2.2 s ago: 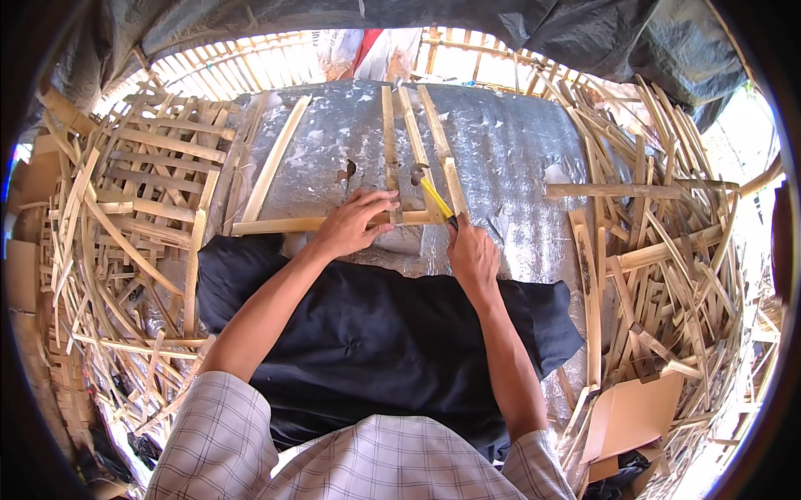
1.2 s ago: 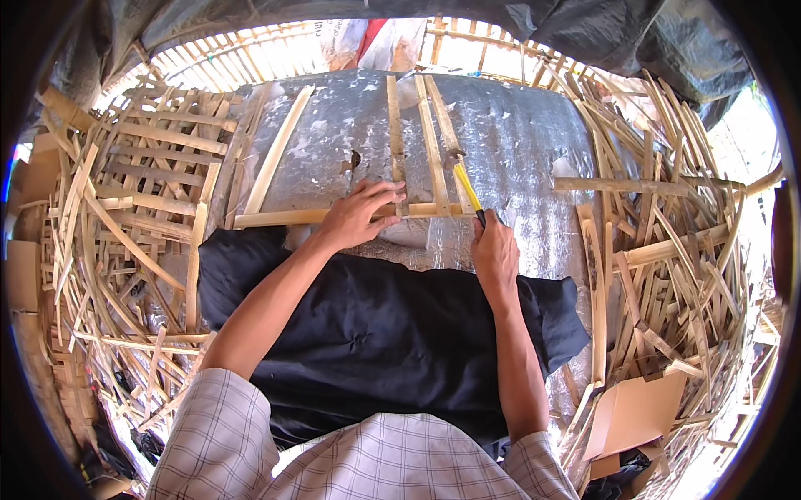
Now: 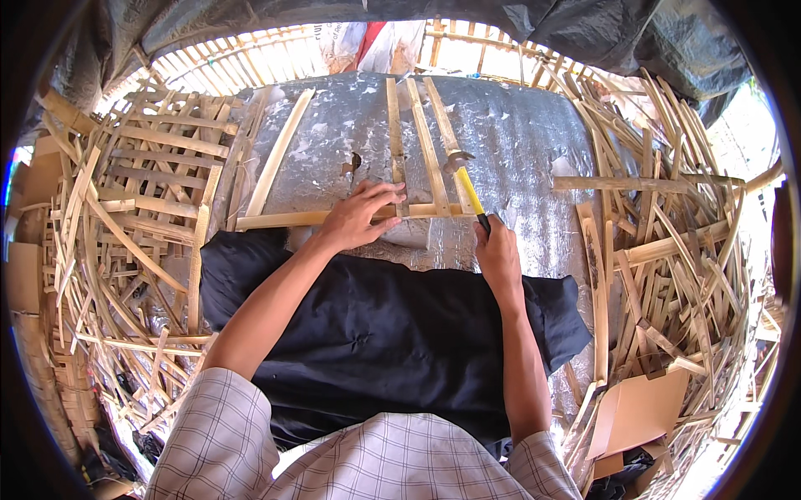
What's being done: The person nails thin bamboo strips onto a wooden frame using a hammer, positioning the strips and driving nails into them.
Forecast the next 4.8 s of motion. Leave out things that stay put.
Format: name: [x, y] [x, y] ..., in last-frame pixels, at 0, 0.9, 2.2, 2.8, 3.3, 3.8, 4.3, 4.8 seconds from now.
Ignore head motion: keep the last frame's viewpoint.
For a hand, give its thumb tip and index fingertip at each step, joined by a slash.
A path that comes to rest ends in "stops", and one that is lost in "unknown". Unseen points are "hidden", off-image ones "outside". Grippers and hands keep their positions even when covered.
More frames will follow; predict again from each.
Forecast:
yellow-handled claw hammer: [472, 194] [449, 214] [451, 185] [437, 209] [440, 211] [442, 215] [478, 196] [463, 193]
right hand: [479, 223]/[486, 224] [466, 250]/[480, 252] [474, 223]/[483, 217] [471, 240]/[479, 225] [468, 250]/[479, 239] [470, 255]/[483, 248] [476, 227]/[483, 239] [463, 228]/[471, 236]

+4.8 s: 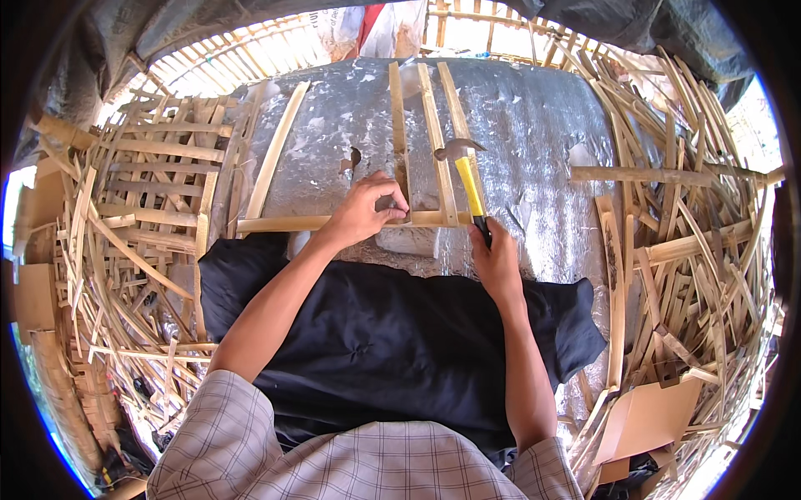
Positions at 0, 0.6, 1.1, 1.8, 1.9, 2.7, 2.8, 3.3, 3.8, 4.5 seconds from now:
yellow-handled claw hammer: [472, 189] [438, 206] [435, 206] [446, 199] [448, 196] [433, 226] [432, 226] [441, 233] [432, 225] [432, 219]
left hand: [407, 216]/[401, 206] [406, 227]/[405, 208] [406, 217]/[397, 210] [396, 200]/[403, 188] [398, 201]/[407, 184] [415, 224]/[421, 180] [415, 225]/[421, 176] [423, 238]/[425, 178] [421, 233]/[420, 178] [425, 233]/[426, 173]
right hand: [472, 227]/[481, 235] [451, 242]/[463, 247] [447, 243]/[459, 240] [459, 235]/[467, 236] [467, 232]/[475, 230] [453, 278]/[455, 260] [450, 276]/[456, 262] [442, 275]/[455, 273] [440, 277]/[452, 268] [455, 250]/[467, 247]

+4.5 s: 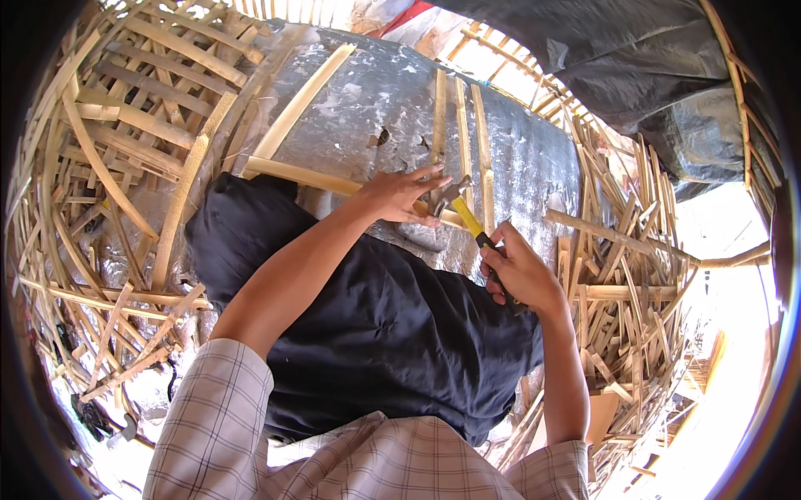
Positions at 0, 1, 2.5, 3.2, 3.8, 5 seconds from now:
yellow-handled claw hammer: [469, 220] [442, 240] [543, 179] [523, 177] [511, 196] [483, 227]
left hand: [432, 228]/[446, 176] [433, 234]/[445, 178] [416, 204]/[387, 172] [409, 235]/[417, 168] [435, 190]/[440, 178] [429, 196]/[435, 175]
right hand: [483, 250]/[493, 250] [414, 293]/[430, 280] [519, 198]/[523, 203] [513, 202]/[513, 212] [503, 225]/[505, 238] [481, 260]/[487, 264]

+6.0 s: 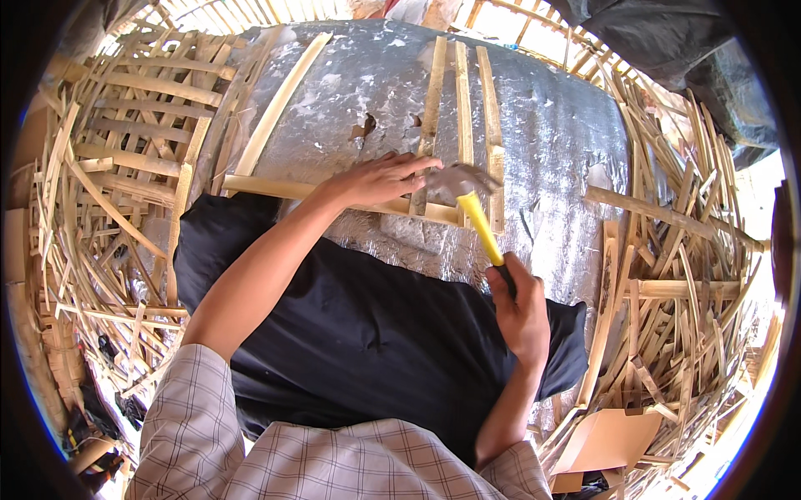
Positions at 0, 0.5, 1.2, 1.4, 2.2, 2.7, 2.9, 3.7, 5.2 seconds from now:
yellow-handled claw hammer: [482, 227] [482, 230] [494, 230] [471, 237] [472, 240] [496, 228] [466, 242] [490, 235] [491, 232]
left hand: [429, 181]/[436, 161] [429, 184]/[436, 164] [423, 188]/[434, 165] [428, 191]/[435, 167] [427, 189]/[437, 171] [425, 193]/[436, 168] [424, 189]/[435, 168] [437, 187]/[442, 170] [434, 192]/[443, 177]

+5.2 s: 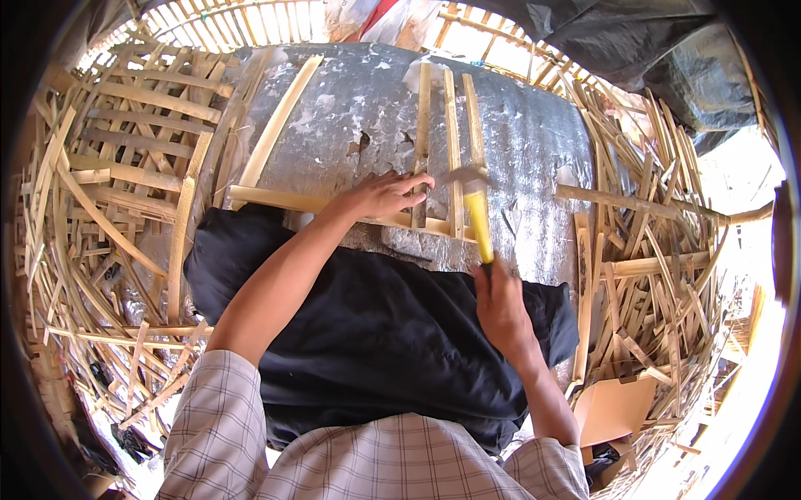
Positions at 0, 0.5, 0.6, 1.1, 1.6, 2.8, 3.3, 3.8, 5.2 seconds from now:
yellow-handled claw hammer: [479, 225] [455, 242] [474, 226] [494, 217] [464, 235] [450, 250] [456, 240] [498, 208] [449, 247]
right hand: [474, 272]/[487, 258] [473, 282]/[484, 273] [479, 274]/[489, 267] [481, 269]/[492, 269] [473, 276]/[486, 275] [463, 289]/[476, 282] [469, 284]/[482, 283] [485, 265]/[495, 259] [467, 275]/[474, 278]

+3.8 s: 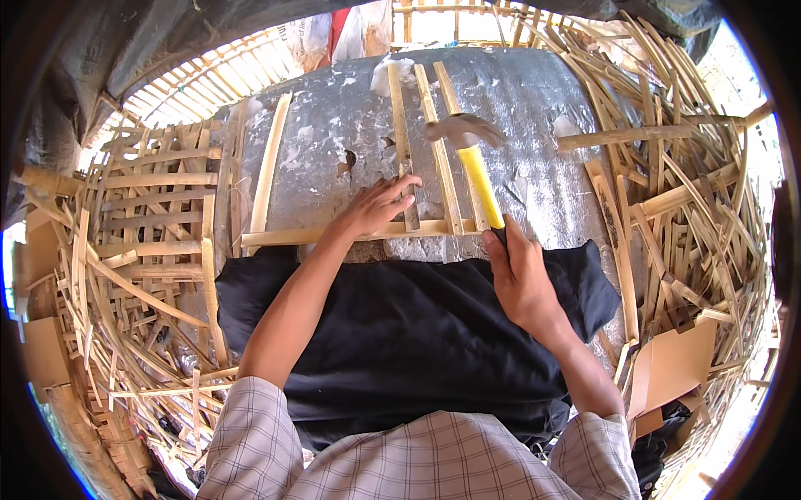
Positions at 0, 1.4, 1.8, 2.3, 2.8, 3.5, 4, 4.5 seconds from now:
yellow-handled claw hammer: [481, 185] [450, 238] [450, 240] [455, 225] [495, 213] [468, 216] [482, 173] [457, 158]
left hand: [412, 200]/[415, 185] [406, 199]/[412, 182] [407, 200]/[412, 183] [408, 198]/[411, 182] [410, 202]/[413, 187] [409, 201]/[414, 186] [405, 190]/[413, 183] [400, 185]/[412, 174]
right hand: [482, 247]/[495, 238] [474, 261]/[485, 262] [473, 270]/[483, 263] [475, 267]/[489, 265] [481, 265]/[495, 258] [470, 263]/[482, 261] [481, 209]/[493, 212] [461, 192]/[471, 191]

